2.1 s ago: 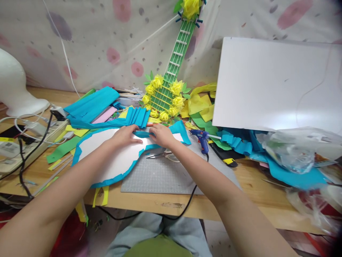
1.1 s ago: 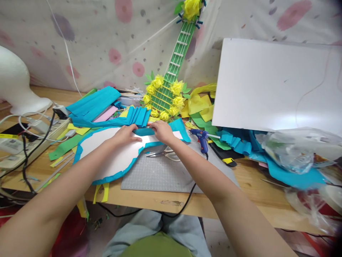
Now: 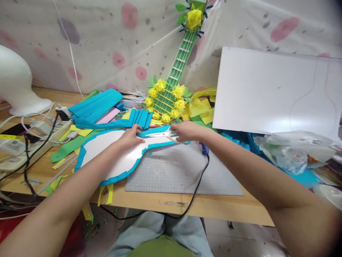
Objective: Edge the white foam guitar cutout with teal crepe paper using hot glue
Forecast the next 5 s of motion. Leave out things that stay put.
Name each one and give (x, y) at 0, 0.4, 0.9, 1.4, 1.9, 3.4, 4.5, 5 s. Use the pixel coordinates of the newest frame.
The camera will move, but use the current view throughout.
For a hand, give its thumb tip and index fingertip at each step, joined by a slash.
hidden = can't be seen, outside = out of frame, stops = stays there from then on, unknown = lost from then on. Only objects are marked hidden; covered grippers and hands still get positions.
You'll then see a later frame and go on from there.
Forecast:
white-handled scissors: (166, 134) (152, 122) (148, 123) (151, 124) (158, 124) (154, 127) (186, 156) (186, 156)
right hand: (177, 140)/(173, 134) (159, 123)/(159, 118) (147, 119)/(153, 118) (156, 125)/(158, 121) (164, 127)/(167, 122) (159, 127)/(159, 124) (177, 146)/(177, 142) (151, 132)/(149, 131)

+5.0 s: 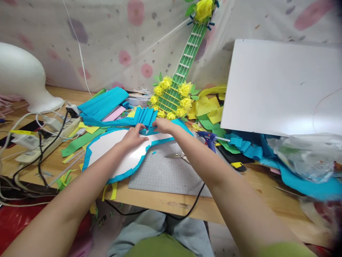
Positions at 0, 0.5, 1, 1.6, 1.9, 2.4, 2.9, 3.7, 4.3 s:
left hand: (148, 138)/(146, 128) (150, 139)/(148, 137) (149, 140)/(158, 136) (152, 140)/(158, 132) (160, 141)/(161, 129) (160, 142)/(159, 141) (165, 149)/(162, 145) (162, 150)/(165, 151) (163, 149)/(169, 141)
right hand: (156, 130)/(154, 129) (159, 142)/(156, 142) (160, 144)/(156, 143) (178, 130)/(175, 130) (177, 134)/(173, 131) (180, 143)/(175, 140) (180, 148)/(175, 140) (181, 148)/(179, 144) (179, 148)/(175, 140)

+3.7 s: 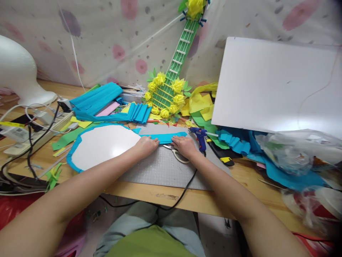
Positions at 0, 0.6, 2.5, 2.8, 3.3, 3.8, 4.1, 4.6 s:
white foam guitar cutout with teal edging: (119, 143) (119, 142) (110, 124) (114, 126) stops
white-handled scissors: (174, 151) (174, 151) (186, 152) (189, 151) (183, 149) stops
left hand: (154, 145)/(157, 146) (155, 144)/(160, 136) (144, 137)/(152, 129) (137, 141)/(147, 135) (139, 142)/(146, 136) (158, 142)/(160, 141) (158, 143)/(161, 143) (158, 144)/(160, 145)
right hand: (172, 143)/(171, 140) (171, 143)/(167, 135) (186, 155)/(187, 150) (186, 156)/(190, 151) (179, 152)/(188, 146) (177, 153)/(185, 146) (180, 151)/(186, 144) (181, 151)/(184, 145)

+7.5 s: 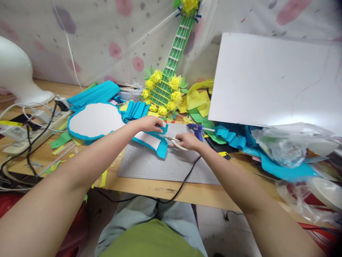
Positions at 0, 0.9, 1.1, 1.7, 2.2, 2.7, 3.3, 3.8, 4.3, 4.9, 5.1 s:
white-handled scissors: (173, 141) (179, 140) (179, 140) (177, 136) (176, 136) (176, 135) (171, 134) (165, 133) stops
left hand: (160, 131)/(160, 129) (150, 138)/(151, 132) (147, 152)/(154, 135) (149, 144)/(149, 133) (149, 142)/(147, 138) (153, 140)/(149, 136) (155, 125)/(156, 127) (157, 124)/(157, 127) (158, 123)/(158, 126) (158, 123)/(159, 125) (156, 125)/(157, 124)
right hand: (170, 145)/(177, 145) (176, 145)/(182, 143) (177, 144)/(183, 142) (176, 139)/(183, 139) (174, 139)/(181, 139) (176, 140)/(182, 137) (169, 140)/(175, 135) (163, 138)/(170, 136) stops

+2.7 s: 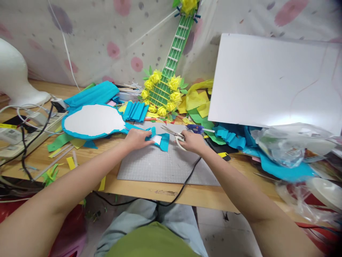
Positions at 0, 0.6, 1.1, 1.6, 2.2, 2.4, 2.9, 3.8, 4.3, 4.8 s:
white-handled scissors: (176, 136) (171, 135) (165, 134) (165, 134) (166, 133) (166, 133) (165, 132) (161, 133) (161, 133) (158, 131)
left hand: (153, 142)/(149, 137) (154, 126)/(155, 128) (157, 125)/(157, 128) (158, 124)/(158, 127) (158, 124)/(158, 126) (156, 126)/(157, 125) (150, 124)/(151, 124) (156, 124)/(158, 124) (150, 128)/(151, 122) (145, 125)/(146, 124)
right hand: (176, 141)/(182, 138) (169, 141)/(175, 136) (163, 139)/(170, 136) (164, 140)/(170, 136) (165, 139)/(171, 136) (165, 139)/(172, 136) (163, 139)/(168, 132) (158, 137)/(165, 133) (160, 138)/(167, 135) (156, 136)/(162, 131)

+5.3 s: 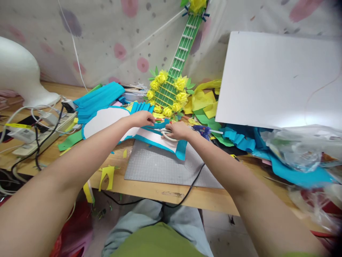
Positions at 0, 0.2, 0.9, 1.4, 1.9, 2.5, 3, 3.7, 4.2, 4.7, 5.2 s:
white foam guitar cutout with teal edging: (123, 125) (123, 125) (123, 125) (124, 125) (125, 128) (125, 128) (129, 130) (131, 127) (133, 113) (137, 117) (137, 118)
white-handled scissors: (164, 131) (163, 131) (158, 133) (160, 133) (177, 130) (180, 129) (183, 132) stops
blue hot glue gun: (203, 131) (203, 131) (203, 131) (203, 131) (203, 131) (203, 131) (203, 131) (202, 130) (203, 131) (188, 142) (188, 142)
teal crepe paper offcut strip: (160, 124) (160, 124) (159, 124) (160, 121) (151, 112) (154, 97) (156, 113) stops
left hand: (153, 125)/(154, 125) (153, 125)/(153, 125) (154, 125)/(154, 126) (154, 119)/(154, 120) (152, 105)/(155, 105) (165, 114)/(164, 110) (152, 150)/(158, 135) (153, 142)/(160, 131) (147, 136)/(157, 131) (145, 144)/(154, 136) (151, 150)/(158, 145)
right hand: (161, 137)/(169, 132) (162, 137)/(169, 132) (155, 137)/(162, 132) (159, 137)/(166, 133) (181, 133)/(184, 130) (181, 135)/(178, 134) (196, 141)/(200, 145) (198, 134)/(201, 133) (200, 136)/(201, 136) (187, 149)/(186, 146) (185, 148)/(186, 149)

